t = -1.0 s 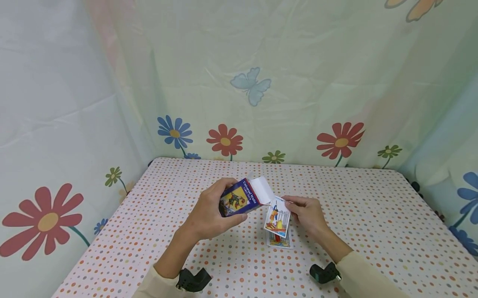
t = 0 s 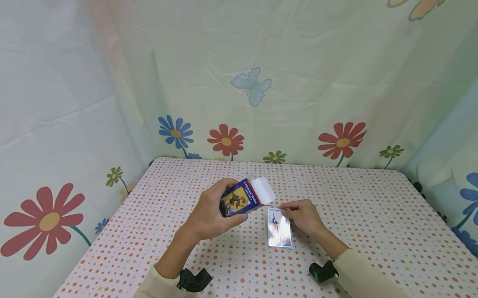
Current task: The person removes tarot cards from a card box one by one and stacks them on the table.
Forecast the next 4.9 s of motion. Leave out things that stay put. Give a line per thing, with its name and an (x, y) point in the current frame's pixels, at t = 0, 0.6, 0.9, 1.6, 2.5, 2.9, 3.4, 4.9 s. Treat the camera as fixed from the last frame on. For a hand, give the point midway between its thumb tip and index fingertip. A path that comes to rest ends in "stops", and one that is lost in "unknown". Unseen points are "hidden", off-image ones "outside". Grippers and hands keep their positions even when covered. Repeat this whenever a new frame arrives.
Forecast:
right hand: (292, 209) (292, 214) (292, 214) (292, 213) (299, 196) (300, 186) (294, 184) (273, 196)

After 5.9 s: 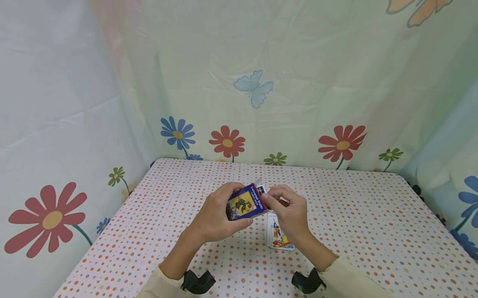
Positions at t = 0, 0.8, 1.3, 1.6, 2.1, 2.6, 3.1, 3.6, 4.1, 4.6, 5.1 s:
dark tarot card with horizontal swords: (261, 192) (267, 196) (271, 194) (272, 194) (275, 195) (278, 201) (282, 214) (281, 223) (281, 228) stops
right hand: (275, 198) (283, 195) (290, 191) (292, 189) (296, 191) (297, 195) (298, 196) (296, 206) (291, 211) stops

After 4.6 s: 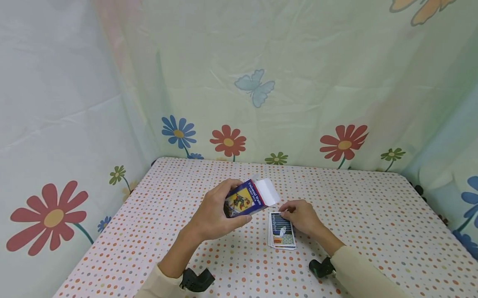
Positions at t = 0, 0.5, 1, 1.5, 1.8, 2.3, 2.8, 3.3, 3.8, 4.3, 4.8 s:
purple tarot card box: (244, 199) (244, 199) (244, 199) (244, 199) (244, 199) (245, 200) (245, 201) (248, 203) (248, 204) stops
right hand: (291, 213) (291, 214) (284, 217) (283, 239) (284, 240) (282, 241) (278, 232) (286, 203) (295, 192) (293, 190) (278, 198)

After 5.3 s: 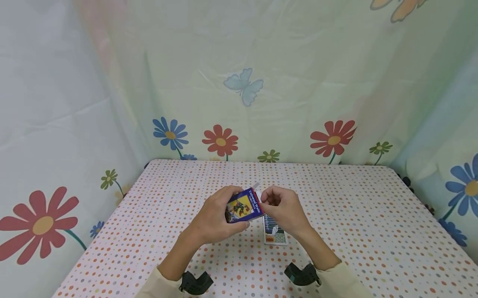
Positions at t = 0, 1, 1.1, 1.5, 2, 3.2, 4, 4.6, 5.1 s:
tarot card with black sky and red base: hidden (263, 198) (263, 197) (264, 195) (265, 195) (272, 203) (273, 220) (274, 226) (274, 228)
right hand: (271, 204) (278, 198) (278, 198) (279, 194) (281, 194) (291, 192) (287, 201) (284, 209) (283, 212)

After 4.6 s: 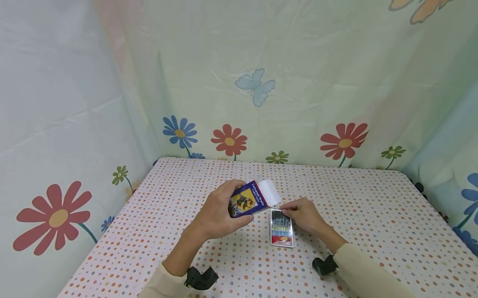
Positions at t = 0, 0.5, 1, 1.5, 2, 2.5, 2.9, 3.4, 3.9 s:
right hand: (293, 211) (291, 213) (293, 214) (294, 212) (289, 210) (283, 232) stops

